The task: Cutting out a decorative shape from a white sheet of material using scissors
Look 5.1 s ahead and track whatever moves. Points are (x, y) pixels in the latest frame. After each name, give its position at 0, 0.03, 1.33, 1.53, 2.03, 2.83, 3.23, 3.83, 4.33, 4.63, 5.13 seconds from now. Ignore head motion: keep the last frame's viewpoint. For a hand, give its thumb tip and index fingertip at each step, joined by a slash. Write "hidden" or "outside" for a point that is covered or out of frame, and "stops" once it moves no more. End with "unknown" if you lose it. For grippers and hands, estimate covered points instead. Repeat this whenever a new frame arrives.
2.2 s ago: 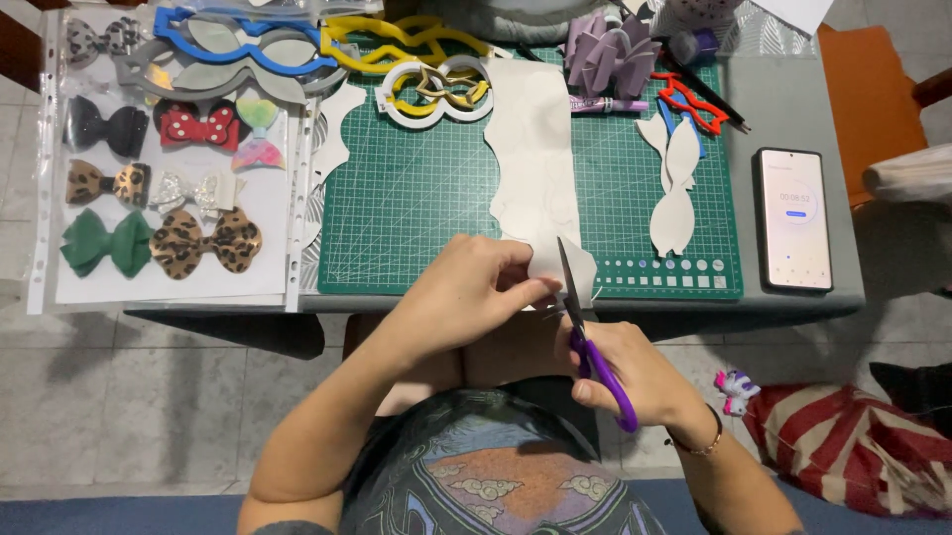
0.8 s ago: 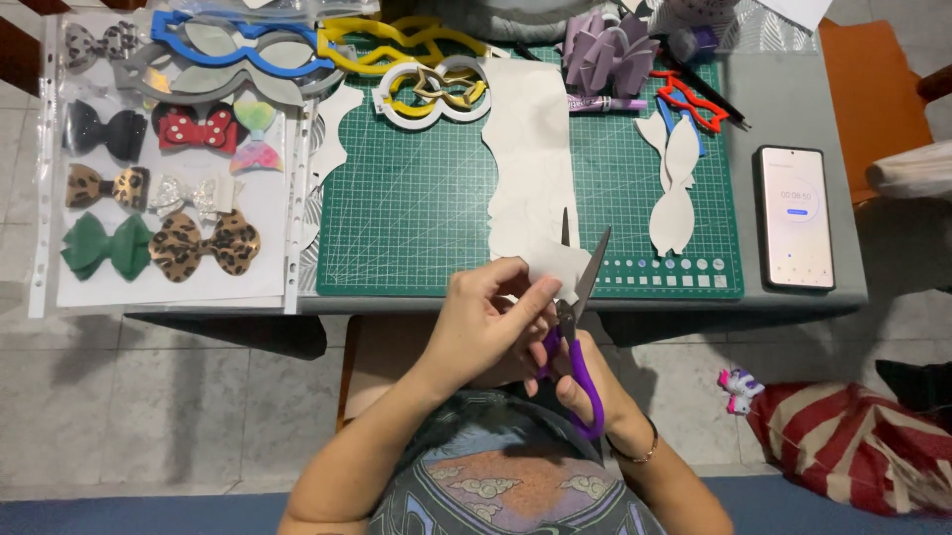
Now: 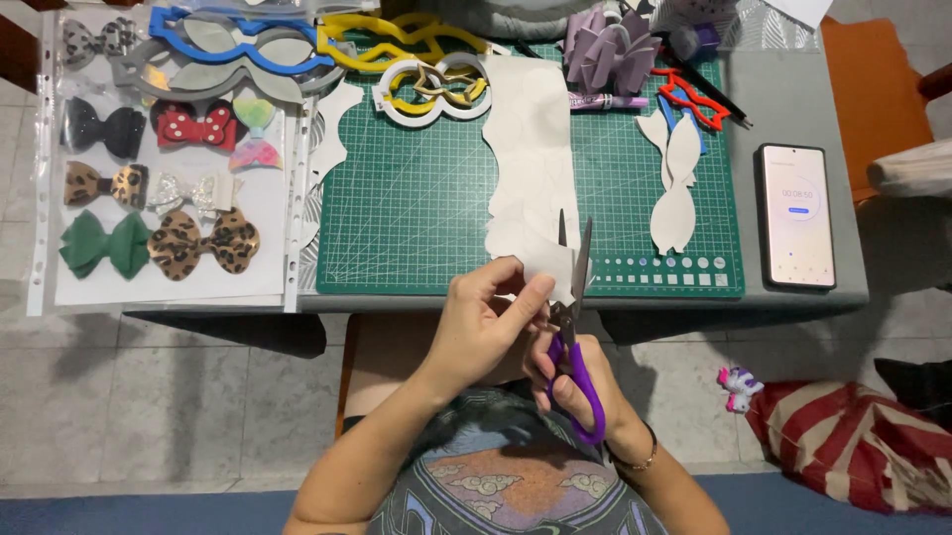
purple-handled scissors: (568, 331) (568, 331) (571, 332) (572, 331) (576, 334) (581, 336) stops
small white bow-shaped cutout: (546, 269) (546, 269) (538, 253) (541, 252) (546, 253) (549, 255) (562, 255) (569, 261) (570, 263) (568, 264) (569, 272)
left hand: (549, 282)/(537, 303) (548, 282)/(537, 303) (548, 282)/(523, 218) (549, 281)/(519, 204) (556, 291)/(526, 207) (546, 294)/(529, 206) (555, 297)/(543, 200) (554, 292)/(565, 211) (556, 299)/(572, 211) (554, 298)/(568, 213) (551, 303)/(576, 216)
right hand: (556, 383)/(543, 382) (555, 383)/(544, 383) (550, 389)/(546, 374) (553, 388)/(541, 364) (562, 393)/(547, 366) (554, 397)/(569, 389) (562, 402)/(562, 386) (564, 405)/(570, 381) (567, 402)/(579, 379) (565, 410)/(570, 385) (565, 403)/(592, 382)

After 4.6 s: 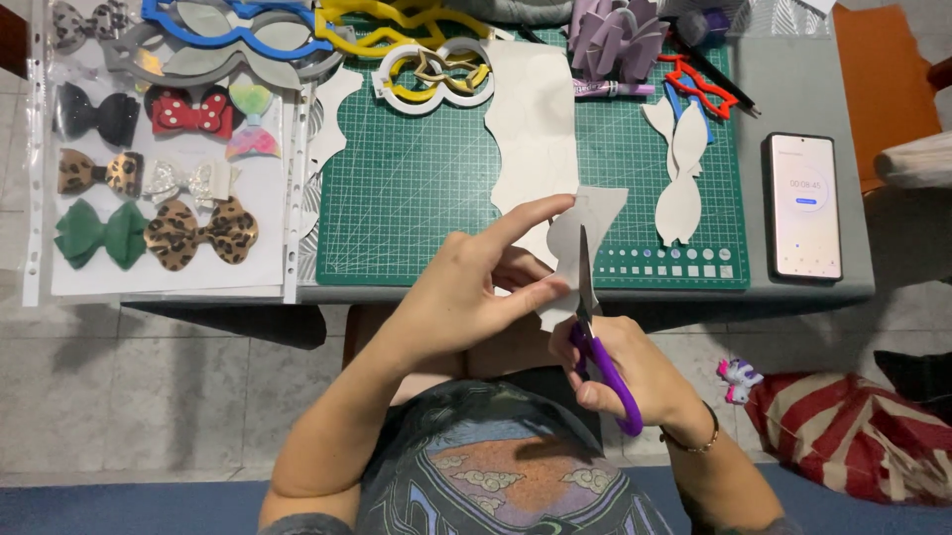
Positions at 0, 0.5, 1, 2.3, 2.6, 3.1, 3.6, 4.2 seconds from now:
purple-handled scissors: (588, 327) (592, 329) (595, 330) (575, 326) (567, 337) (576, 333) stops
small white bow-shaped cutout: (573, 256) (574, 264) (578, 271) (575, 271) (553, 266) (571, 266) stops
left hand: (558, 290)/(574, 204) (555, 296)/(582, 206) (559, 304)/(596, 212) (556, 280)/(554, 270) (550, 265)/(545, 262) (562, 285)/(557, 283) (565, 286)/(557, 283) (570, 274)/(564, 274)
right hand: (568, 404)/(573, 379) (568, 396)/(596, 376) (583, 402)/(600, 370) (541, 366)/(571, 369) (535, 389)/(559, 393) (534, 364)/(554, 370) (536, 362)/(560, 370) (532, 356)/(553, 352)

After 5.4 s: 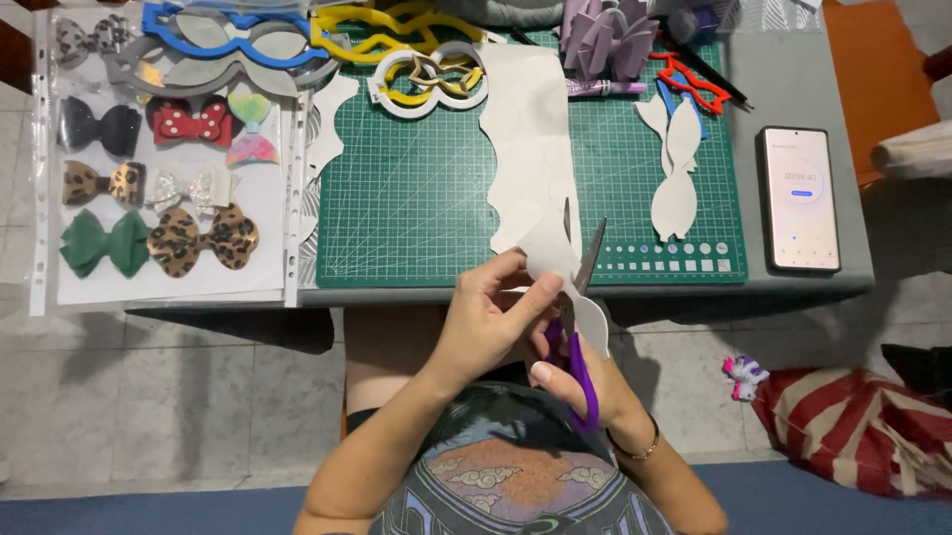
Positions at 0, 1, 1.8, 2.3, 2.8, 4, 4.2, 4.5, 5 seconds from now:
small white bow-shaped cutout: (565, 282) (563, 286) (559, 288) (555, 301) (547, 305) stops
left hand: (558, 281)/(557, 286) (548, 283)/(550, 295) (551, 279)/(544, 295) (551, 288)/(535, 311) (541, 295)/(529, 309) (555, 293)/(543, 311) (551, 293)/(539, 312) (550, 295)/(543, 310) (556, 292)/(559, 307)
right hand: (524, 377)/(530, 362) (523, 367)/(528, 365) (526, 370)/(534, 375) (532, 374)/(551, 371) (540, 374)/(566, 381) (543, 380)/(552, 365) (544, 377)/(561, 373) (542, 384)/(569, 382) (548, 382)/(569, 376)

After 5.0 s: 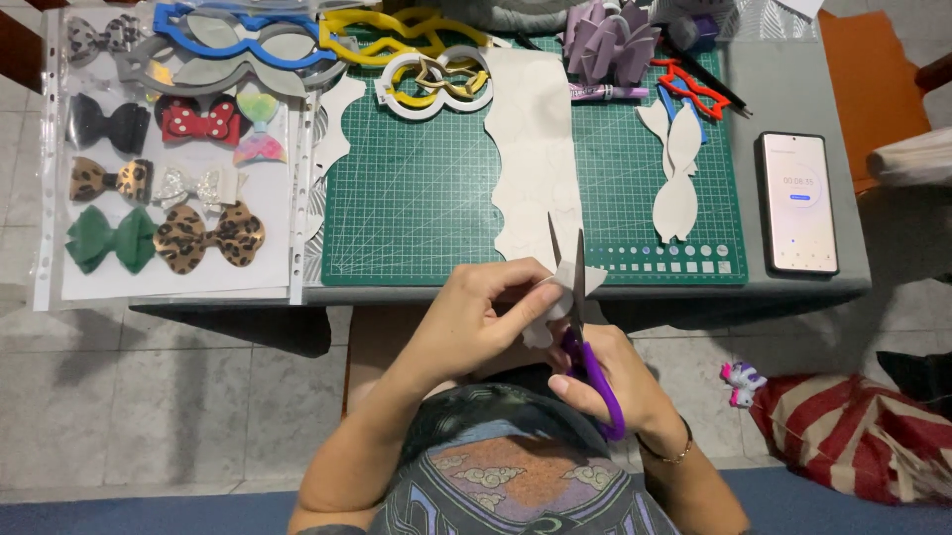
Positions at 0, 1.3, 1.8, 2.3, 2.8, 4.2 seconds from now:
purple-handled scissors: (579, 334) (586, 332) (591, 333) (576, 332) (573, 333) (585, 310)
small white bow-shaped cutout: (550, 308) (553, 317) (552, 317) (560, 319) (559, 316) (542, 283)
left hand: (559, 287)/(561, 302) (556, 303)/(558, 313) (562, 302)/(562, 306) (564, 293)/(557, 314) (563, 290)/(560, 309) (548, 264)/(540, 271)
right hand: (550, 378)/(570, 373) (564, 387)/(588, 373) (568, 385)/(600, 378) (541, 375)/(558, 372) (540, 368)/(557, 384) (561, 360)/(592, 352)

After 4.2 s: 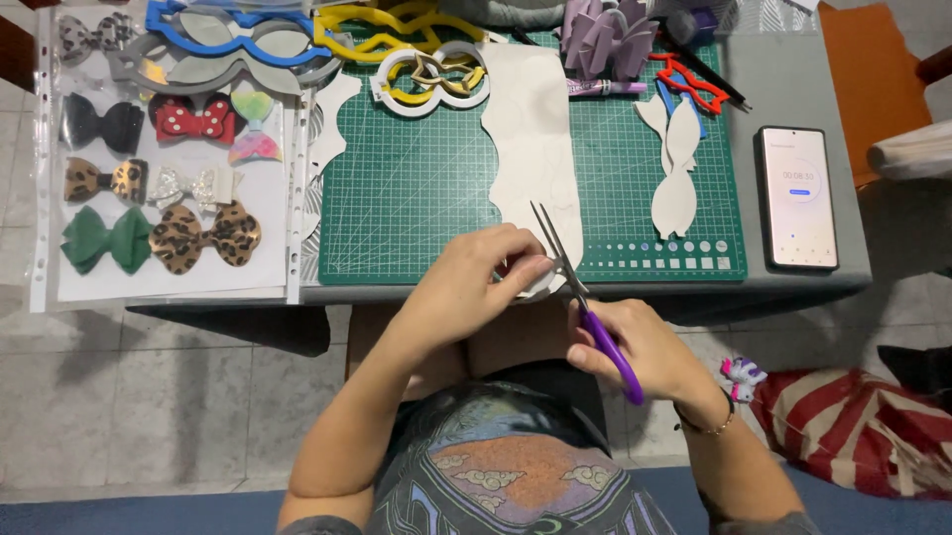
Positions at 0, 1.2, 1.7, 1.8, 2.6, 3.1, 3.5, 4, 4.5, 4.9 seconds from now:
purple-handled scissors: (585, 309) (705, 252) (722, 194) (714, 213) (568, 320) (588, 380) (631, 285) (643, 312) (630, 357) (581, 312)
small white bow-shaped cutout: (541, 282) (656, 239) (673, 189) stops
long white sheet with lilac back: (531, 158) (531, 158) (531, 158) (531, 158) (536, 167) (530, 251) (496, 336) (542, 244) (522, 279) (505, 313)
left hand: (547, 263)/(539, 270) (562, 316)/(576, 271) unknown
right hand: (561, 359)/(592, 350) (636, 267)/(657, 272) (663, 199)/(684, 190) (646, 225)/(671, 225) (568, 294)/(563, 304) (538, 384)/(570, 387) (596, 302)/(602, 307) (586, 306)/(613, 322) (576, 366)/(584, 366) (542, 330)/(568, 320)

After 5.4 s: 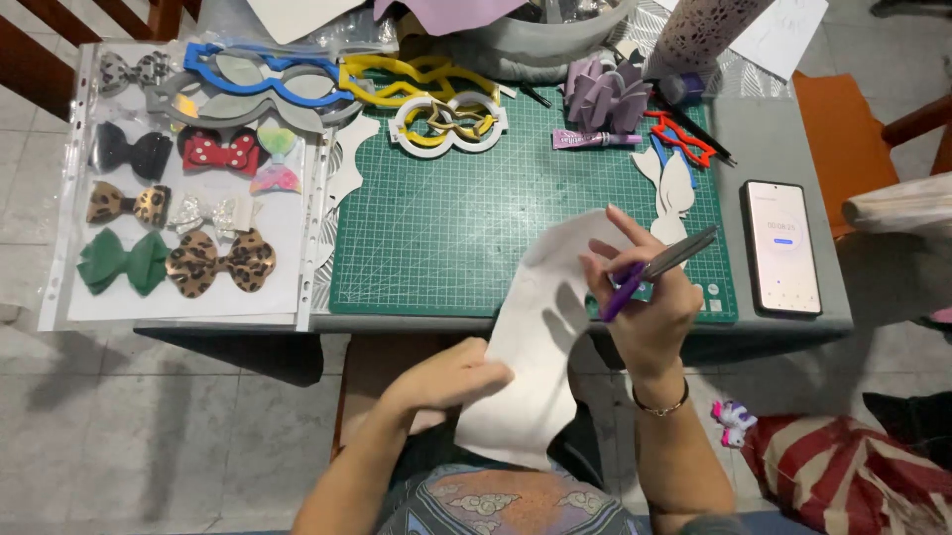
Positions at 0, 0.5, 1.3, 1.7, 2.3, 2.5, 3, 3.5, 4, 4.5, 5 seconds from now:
purple-handled scissors: (647, 272) (641, 309) (647, 309) (571, 394) (567, 369) (567, 370) (571, 375) (575, 374) (584, 369) stops
long white sheet with lilac back: (537, 334) (522, 294) (519, 276) (507, 268) (510, 272) (511, 273) (513, 275) (516, 275) (527, 274) (515, 282) (513, 285)
left hand: (507, 382)/(470, 396) (509, 261)/(501, 266) (559, 314)/(535, 310) (527, 293)/(527, 277) (535, 310)/(537, 297) (538, 309)/(539, 295) (538, 312)/(541, 302) (540, 317)/(536, 281) (562, 314)/(541, 293) (559, 321)/(543, 325) (558, 322)/(543, 328)
right hand: (587, 252)/(607, 275) (584, 333)/(606, 332) (592, 332)/(607, 334) (560, 439)/(560, 433) (550, 412)/(549, 403) (550, 413)/(555, 406) (551, 416)/(566, 415) (554, 414)/(566, 415) (566, 413)/(561, 405) (571, 408)/(551, 399) (572, 408)/(556, 405)

